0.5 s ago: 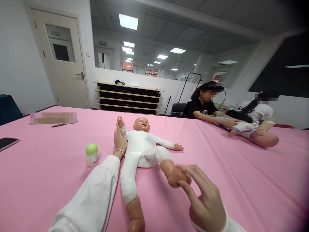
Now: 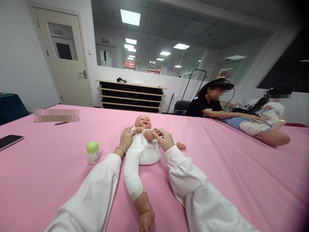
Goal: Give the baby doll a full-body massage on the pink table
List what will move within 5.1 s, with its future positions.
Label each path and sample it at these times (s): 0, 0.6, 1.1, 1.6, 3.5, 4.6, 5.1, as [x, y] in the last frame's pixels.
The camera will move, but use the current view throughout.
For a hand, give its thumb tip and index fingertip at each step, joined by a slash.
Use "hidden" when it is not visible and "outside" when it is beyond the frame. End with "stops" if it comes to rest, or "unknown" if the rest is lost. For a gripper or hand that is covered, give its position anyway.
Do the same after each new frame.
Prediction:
left hand: [132, 134]/[138, 128] [124, 133]/[118, 122] [121, 132]/[109, 127] [124, 131]/[116, 122] [122, 131]/[111, 124] [124, 132]/[119, 123] [121, 133]/[112, 128]
right hand: [152, 132]/[152, 132] [178, 185]/[176, 172] unknown

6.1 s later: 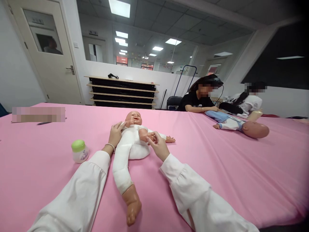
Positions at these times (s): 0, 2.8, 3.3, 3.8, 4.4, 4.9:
left hand: [119, 129]/[125, 122] [135, 203]/[137, 207] [135, 205]/[141, 197] [124, 209]/[125, 188] [115, 153]/[122, 147] [119, 207]/[130, 197]
right hand: [146, 137]/[149, 138] [164, 131]/[161, 129] [162, 131]/[170, 131] [144, 126]/[149, 116] [139, 131]/[133, 126] [153, 129]/[160, 122]

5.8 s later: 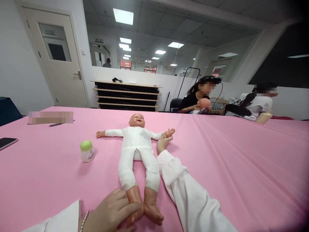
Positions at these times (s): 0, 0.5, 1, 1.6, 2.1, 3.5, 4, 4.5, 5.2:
left hand: [137, 220]/[143, 208] [137, 219]/[144, 205] [128, 202]/[137, 194] [121, 154]/[125, 149] [121, 166]/[127, 158] [130, 208]/[138, 197] [121, 183]/[130, 173] [119, 158]/[122, 149] [128, 191]/[134, 182]
right hand: [165, 133]/[171, 132] [162, 131]/[168, 130] [161, 131]/[168, 127] [145, 133]/[141, 127] [148, 132]/[150, 124] [163, 132]/[170, 129] [148, 133]/[147, 126] [147, 133]/[143, 127] [168, 133]/[173, 130]

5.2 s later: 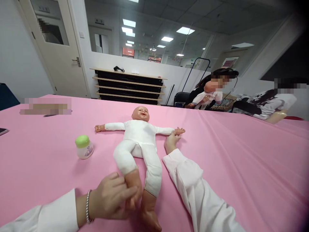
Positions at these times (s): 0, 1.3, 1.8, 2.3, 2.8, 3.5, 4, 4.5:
left hand: [130, 200]/[137, 190] [128, 169]/[131, 158] [129, 199]/[135, 185] [149, 226]/[152, 222] [142, 214]/[142, 212] [128, 185]/[137, 181] [120, 154]/[123, 148] [126, 184]/[135, 179]
right hand: [174, 131]/[180, 128] [150, 129]/[146, 123] [170, 129]/[175, 124] [170, 128]/[175, 123] [173, 128]/[176, 124] [160, 126]/[160, 120] [153, 128]/[149, 124] [163, 127]/[168, 120]

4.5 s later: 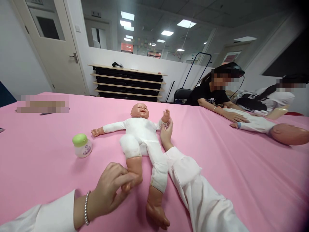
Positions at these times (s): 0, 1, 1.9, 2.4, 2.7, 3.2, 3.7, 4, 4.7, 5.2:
left hand: [125, 182]/[135, 178] [132, 221]/[140, 204] [124, 132]/[129, 130] [123, 133]/[128, 130] [123, 133]/[128, 130] [124, 132]/[129, 130] [123, 134]/[126, 131] [127, 135]/[129, 132] [177, 130]/[173, 122] [175, 132]/[175, 127]

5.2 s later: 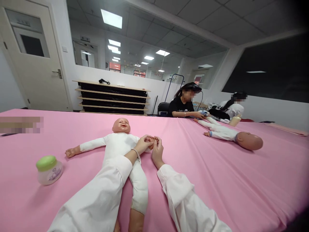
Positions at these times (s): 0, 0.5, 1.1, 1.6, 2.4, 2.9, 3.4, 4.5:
left hand: [153, 142]/[153, 138] [152, 138]/[150, 140] [152, 142]/[151, 142] [152, 142]/[150, 141] [151, 139]/[148, 141] [148, 136]/[151, 140] [149, 138]/[151, 140] [81, 145]/[73, 140]
right hand: [156, 140]/[154, 137] [152, 139]/[150, 138] [154, 140]/[152, 142] [154, 139]/[151, 139] [150, 140]/[150, 135] [157, 136]/[154, 138] [166, 138]/[164, 139] [153, 141]/[152, 139]

